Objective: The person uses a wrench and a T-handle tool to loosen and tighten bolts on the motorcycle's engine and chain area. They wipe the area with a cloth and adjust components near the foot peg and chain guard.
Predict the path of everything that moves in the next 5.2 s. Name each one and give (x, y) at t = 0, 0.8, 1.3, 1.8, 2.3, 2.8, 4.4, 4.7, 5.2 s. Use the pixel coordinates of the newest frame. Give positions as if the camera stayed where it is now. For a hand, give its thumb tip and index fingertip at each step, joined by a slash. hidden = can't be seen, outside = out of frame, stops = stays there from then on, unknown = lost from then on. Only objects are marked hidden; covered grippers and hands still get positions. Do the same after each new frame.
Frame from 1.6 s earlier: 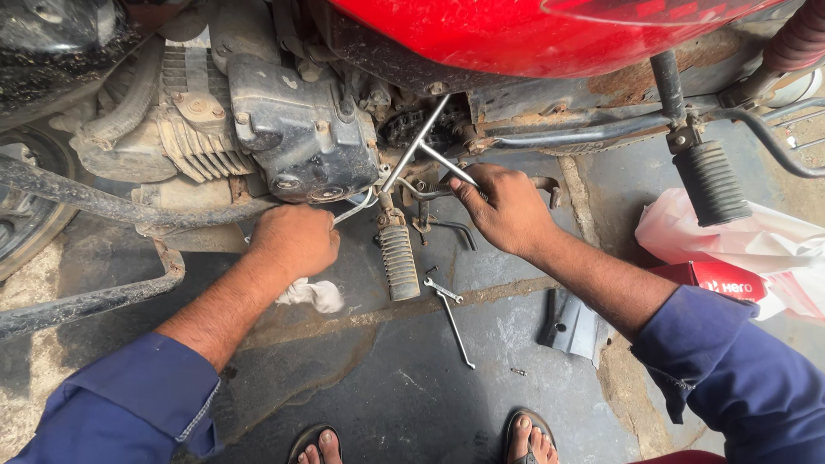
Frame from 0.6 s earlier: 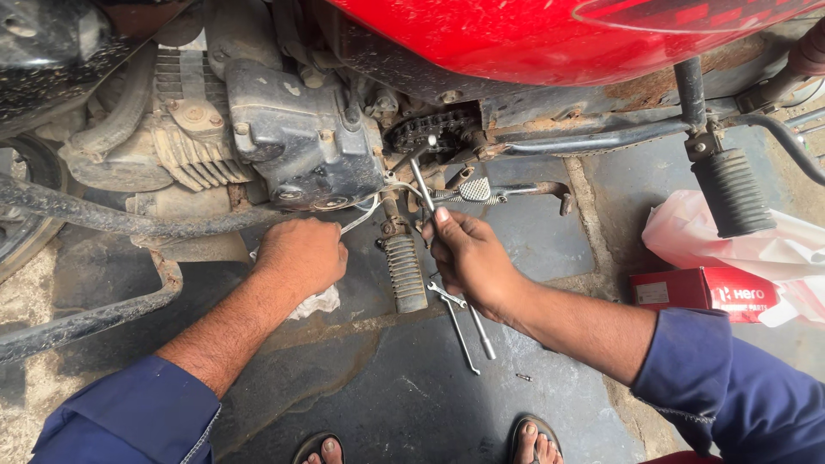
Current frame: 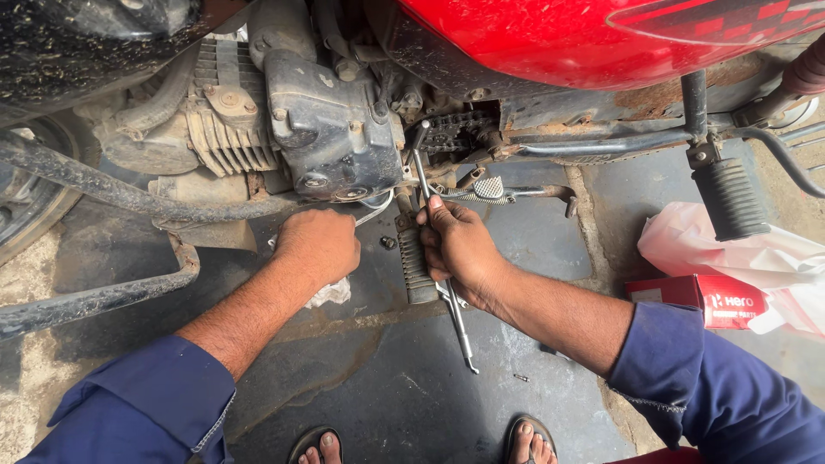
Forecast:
steel T-handle socket wrench: (437, 238) (406, 239) (399, 244) (402, 243) (396, 238) (396, 233) (397, 243) (400, 243) (402, 237)
white cloth rag: (329, 294) (372, 436) (376, 448) (209, 390) outside outside hidden outside outside
left hand: (351, 244)/(336, 240) (409, 326)/(408, 375) (390, 339)/(394, 377) (247, 356)/(246, 303) outside outside unknown
right hand: (436, 196)/(422, 223) (419, 202)/(393, 212) (382, 304)/(375, 333) (403, 318)/(409, 348) (395, 294)/(399, 324) (397, 290)/(393, 324) (397, 297)/(410, 341) (398, 295)/(412, 337) (405, 288)/(420, 331)

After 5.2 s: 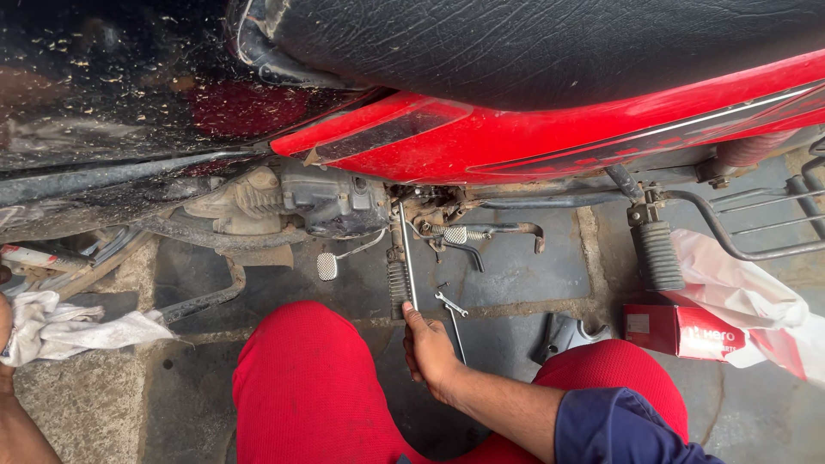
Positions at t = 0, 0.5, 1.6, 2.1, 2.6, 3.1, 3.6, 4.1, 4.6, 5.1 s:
steel T-handle socket wrench: (407, 258) (408, 253) (366, 358) (412, 385) stops
white cloth rag: (77, 329) (83, 318) hidden (240, 417) (301, 341) (321, 322) (327, 324) stops
rusty motorcycle side stand: (494, 228) (494, 228) (494, 228) (494, 228) (441, 265) (431, 278) stops
left hand: (24, 257)/(11, 253) (27, 240)/(18, 239) unknown
right hand: (408, 301)/(418, 338) (414, 294)/(420, 334) (384, 378)/(402, 386) (451, 343)/(450, 319) (439, 297)/(449, 283) (421, 287)/(425, 260) (436, 253)/(432, 236) (443, 233)/(435, 239) (454, 234)/(440, 242) (453, 232)/(437, 241)

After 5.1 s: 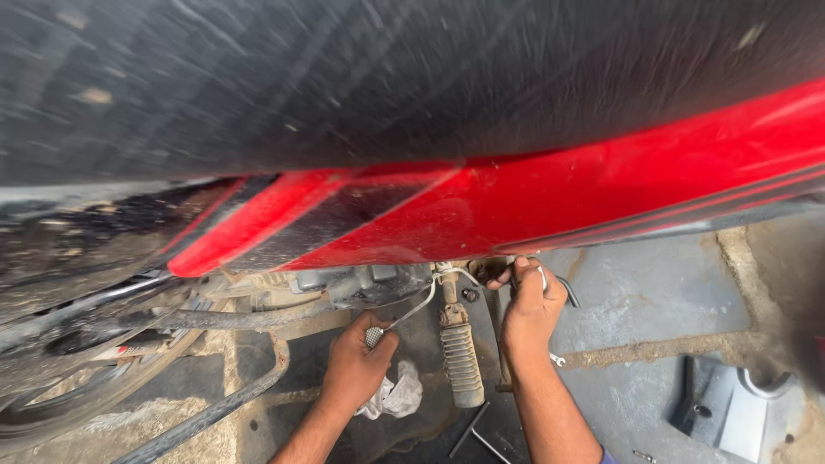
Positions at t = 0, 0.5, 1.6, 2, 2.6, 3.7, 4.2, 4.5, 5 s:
white cloth rag: (393, 393) (394, 396) (387, 376) (395, 368) (400, 371) (397, 370) (366, 375) (396, 391) (460, 423)
heel-toe gear shift lever: (446, 272) (446, 273) (452, 270) (454, 265) (458, 261) (460, 261) (446, 269) (441, 289) (431, 283)
left hand: (391, 335)/(387, 329) (391, 328)/(385, 318) (427, 311)/(420, 308) (429, 307)/(416, 316) (427, 306)/(417, 315) (427, 307)/(417, 316) (412, 322)/(398, 309) (416, 379)/(394, 378) (461, 353)/(442, 347)
right hand: (523, 266)/(505, 278) (530, 274)/(513, 282) (558, 262)/(535, 290) (558, 257)/(539, 283) (562, 247)/(542, 273) (564, 251)/(543, 277) (550, 266)/(529, 292) (536, 274)/(514, 306) (515, 278)/(498, 304)

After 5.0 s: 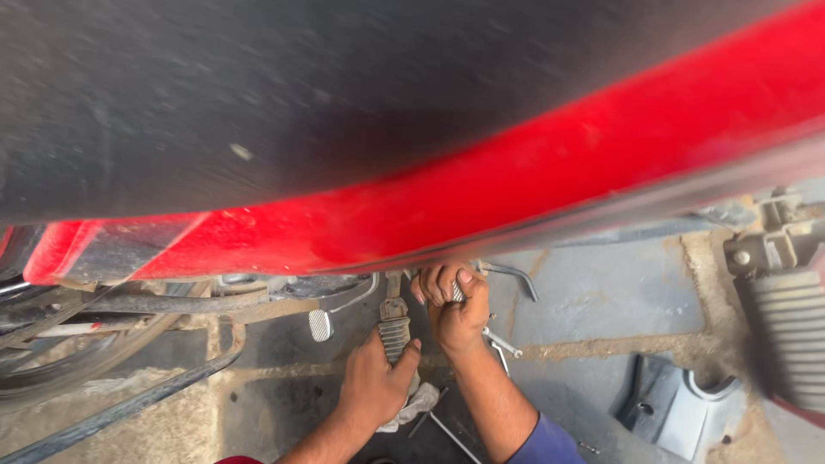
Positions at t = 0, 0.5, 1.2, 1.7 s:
white cloth rag: (410, 407) (308, 371) (309, 368) outside
heel-toe gear shift lever: (391, 273) (404, 256) (403, 256) (389, 266)
left hand: (416, 341)/(401, 335) (346, 293)/(327, 314) (345, 294)/(345, 295) (336, 453)/(310, 416)
right hand: (467, 273)/(451, 297) (483, 252)/(468, 281) (484, 256)/(461, 276) outside

